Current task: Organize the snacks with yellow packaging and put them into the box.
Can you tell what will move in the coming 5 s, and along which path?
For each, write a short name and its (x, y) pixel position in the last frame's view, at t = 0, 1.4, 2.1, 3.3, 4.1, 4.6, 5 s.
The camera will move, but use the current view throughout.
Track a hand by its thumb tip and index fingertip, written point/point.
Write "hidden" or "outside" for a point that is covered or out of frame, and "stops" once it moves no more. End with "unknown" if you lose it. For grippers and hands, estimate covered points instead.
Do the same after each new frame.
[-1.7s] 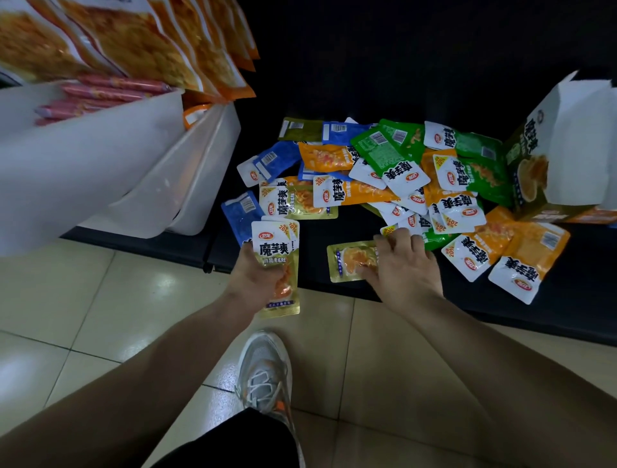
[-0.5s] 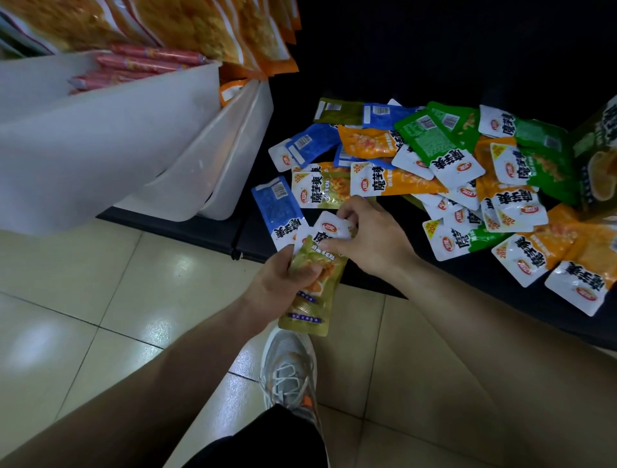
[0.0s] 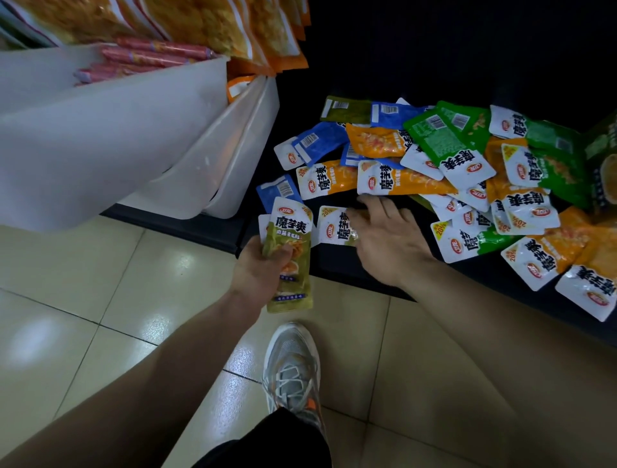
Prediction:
stack of yellow snack packets: (287, 261) hidden outside outside outside outside outside
yellow snack packet: (355, 227) outside outside hidden hidden hidden hidden

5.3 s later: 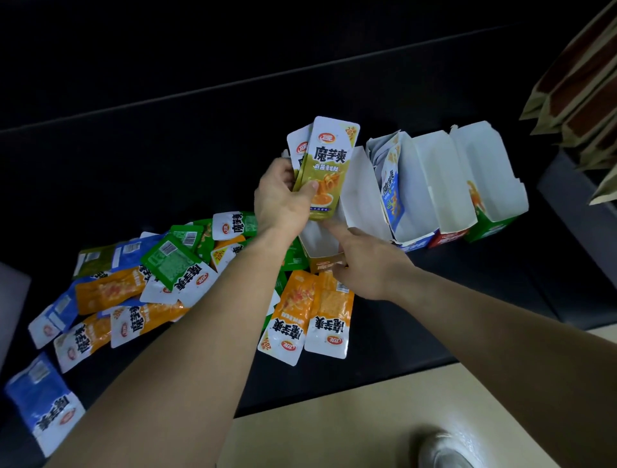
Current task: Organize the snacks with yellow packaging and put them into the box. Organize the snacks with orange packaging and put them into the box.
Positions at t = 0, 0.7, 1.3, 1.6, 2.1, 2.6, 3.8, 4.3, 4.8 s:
stack of yellow snack packets: (325, 168) (323, 175) (309, 199) (305, 187) stops
orange snack packet: (331, 315) (331, 315) (331, 315) (331, 315) (331, 315) (332, 313) (288, 364) (188, 406) (182, 417)
orange snack packet: (291, 317) (291, 317) (291, 317) (291, 317) (291, 317) (291, 317) (291, 317) (288, 316) (300, 360)
left hand: (316, 181)/(304, 171) (314, 189)/(301, 173) (298, 180)/(288, 160) (290, 166)/(276, 156) (209, 253)/(203, 233) (187, 400)/(190, 368) (256, 361)/(264, 345) (187, 402)/(175, 357) (182, 413)/(184, 385)
right hand: (335, 262)/(319, 210) (332, 254)/(327, 197) (330, 252)/(326, 196) (322, 256)/(324, 203) (302, 254)/(299, 215) (310, 379)/(321, 323) (289, 374)/(287, 364) (275, 366)/(279, 316) (289, 389)/(275, 342)

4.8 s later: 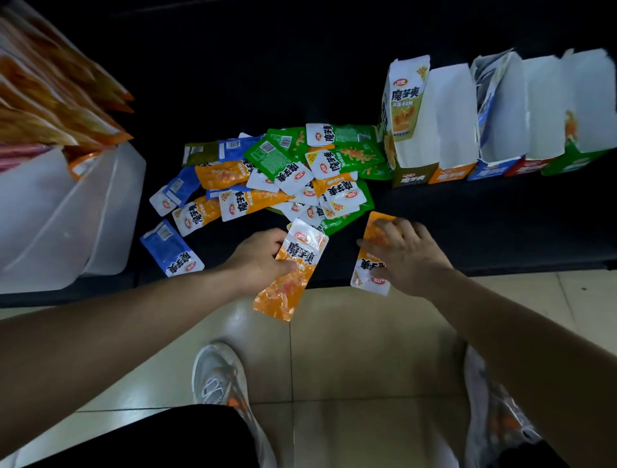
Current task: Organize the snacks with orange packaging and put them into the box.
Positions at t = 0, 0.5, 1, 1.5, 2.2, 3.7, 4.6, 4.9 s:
orange snack packet: (291, 270) (276, 265) (214, 255) (192, 264) (234, 255) (192, 252) (192, 245) (208, 248)
orange snack packet: (376, 253) (332, 265) (220, 250) hidden hidden hidden hidden hidden
orange snack packet: (255, 202) (255, 202) (251, 198) (272, 241) (274, 243) hidden hidden hidden
orange snack packet: (198, 213) (198, 213) (198, 213) (198, 213) (198, 213) (218, 230) hidden hidden
orange snack packet: (227, 174) (227, 174) (227, 174) (227, 174) (227, 174) (227, 174) (253, 231) (251, 236)
left hand: (298, 263)/(296, 246) (277, 252)/(275, 243) (217, 244)/(210, 223) (193, 256)/(187, 237) (228, 247)/(222, 231) (180, 235)/(177, 231) (182, 230)/(175, 226) (198, 231)/(191, 229)
right hand: (368, 270)/(359, 234) (338, 261)/(336, 252) (255, 233)/(253, 205) (272, 256)/(256, 221) (260, 237)/(259, 238) (225, 234)/(222, 233) (247, 251)/(260, 223) (248, 243)/(259, 227)

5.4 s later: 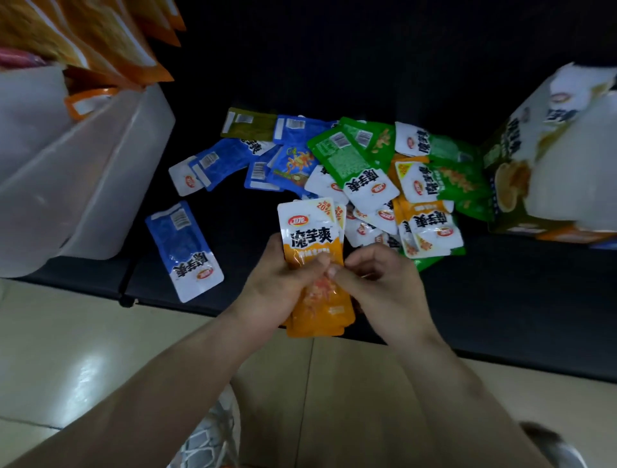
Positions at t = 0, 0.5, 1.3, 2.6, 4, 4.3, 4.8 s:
orange snack packet: (316, 268) (329, 261) (291, 249) (302, 258) (296, 281) (297, 267) (294, 267)
orange snack packet: (428, 220) (414, 236) (358, 265) hidden hidden hidden hidden
orange snack packet: hidden (393, 234) hidden (422, 242) (319, 271) (299, 265) (295, 264)
orange snack packet: hidden hidden (406, 177) (406, 177) (406, 177) (404, 186) (374, 243)
left hand: (333, 249)/(312, 232) (341, 244)/(325, 228) (301, 232)/(293, 212) (321, 239)/(301, 224) (326, 266)/(322, 237) (315, 251)/(302, 230) (312, 248)/(294, 230)
right hand: (329, 263)/(343, 263) (411, 255)/(441, 242) (368, 248)/(369, 214) (432, 264)/(437, 247) (312, 239)/(329, 215) (382, 195)/(392, 169) (388, 261)/(390, 208)

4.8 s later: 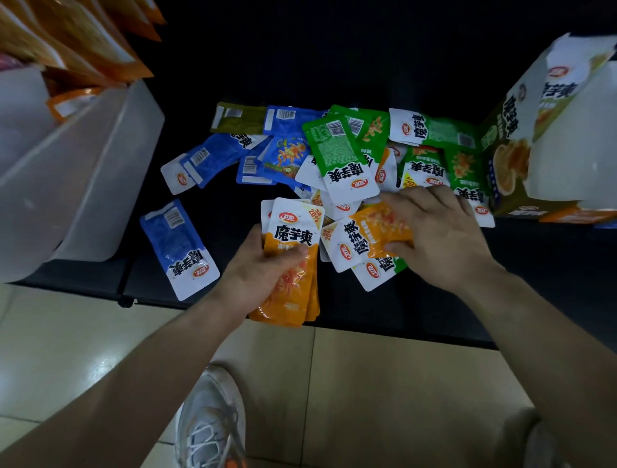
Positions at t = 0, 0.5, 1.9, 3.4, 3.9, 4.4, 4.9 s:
orange snack packet: (289, 262) (273, 254) (295, 229) outside outside outside outside
orange snack packet: (370, 234) (366, 209) hidden hidden hidden hidden hidden
orange snack packet: (414, 186) (414, 186) (374, 208) hidden hidden hidden hidden
left hand: (306, 241)/(289, 224) (281, 230)/(266, 217) (374, 170)/(339, 151) outside outside outside outside
right hand: (386, 252)/(386, 197) (380, 224)/(379, 222) (380, 212)/(376, 185) outside outside outside outside

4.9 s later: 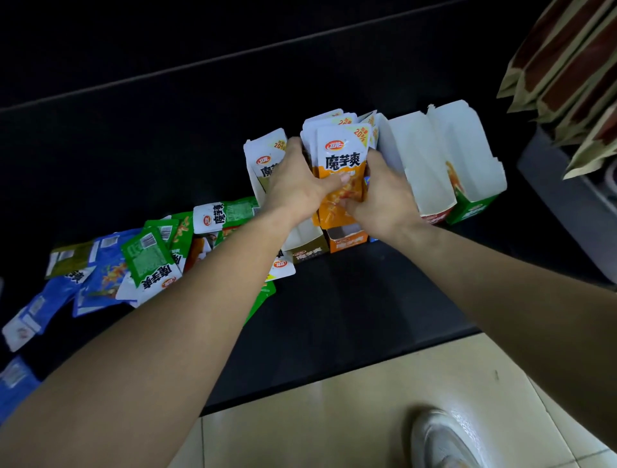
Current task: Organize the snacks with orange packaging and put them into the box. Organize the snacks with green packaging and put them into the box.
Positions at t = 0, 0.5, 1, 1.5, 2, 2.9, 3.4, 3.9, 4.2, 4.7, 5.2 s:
orange snack packet: (341, 172) (334, 174) (344, 187) (338, 190) (331, 192) stops
green snack packet: hidden hidden hidden hidden (223, 338) (223, 338) (226, 368) (211, 387) (211, 384) (190, 362) (183, 366)
green snack packet: hidden hidden hidden hidden hidden outside outside outside outside (50, 449) (105, 454)
left hand: (348, 174)/(313, 149) (345, 177)/(309, 148) (344, 188)/(320, 154) (325, 177)/(307, 134) (155, 282)/(157, 231) (185, 407)/(174, 359) (209, 403)/(190, 368) (170, 396)/(177, 349) (179, 393)/(162, 370) (192, 367)/(187, 358) (182, 366)/(179, 356)
right hand: (339, 197)/(356, 155) (340, 192)/(350, 154) (347, 195)/(363, 161) (354, 195)/(350, 145) (249, 273)/(242, 200) (224, 402)/(224, 352) (232, 380)/(230, 342) (215, 396)/(225, 343) (220, 395)/(228, 356) (231, 337)/(234, 324) (252, 355)/(269, 325)

